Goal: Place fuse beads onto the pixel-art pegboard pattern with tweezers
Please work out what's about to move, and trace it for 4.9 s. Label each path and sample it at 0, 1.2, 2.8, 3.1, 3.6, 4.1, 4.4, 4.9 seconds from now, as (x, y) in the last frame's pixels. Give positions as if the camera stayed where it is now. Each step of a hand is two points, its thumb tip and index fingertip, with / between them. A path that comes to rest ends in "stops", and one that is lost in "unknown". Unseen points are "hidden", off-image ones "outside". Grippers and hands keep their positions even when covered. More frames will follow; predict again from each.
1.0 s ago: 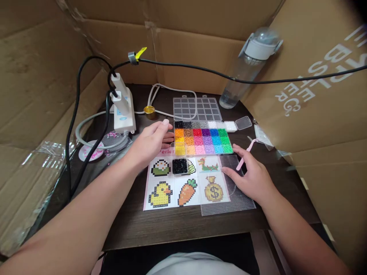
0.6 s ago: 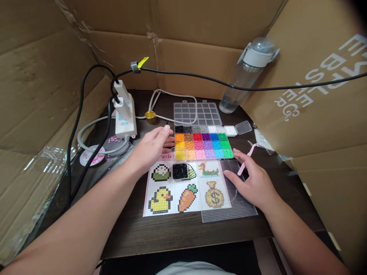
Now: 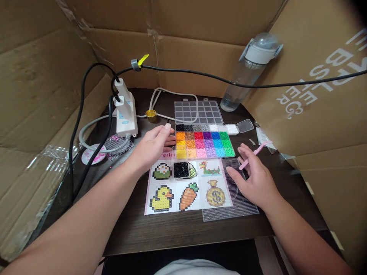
pink tweezers: (253, 155) (259, 156) hidden (236, 154) (246, 140) (239, 144) (225, 152) (213, 165)
left hand: (171, 123)/(176, 133) (171, 124)/(171, 131) (173, 128)/(176, 136) (181, 139)/(177, 138) (183, 143)/(179, 140) (183, 144)/(181, 142) stops
right hand: (228, 169)/(238, 147) (231, 174)/(249, 143) unknown

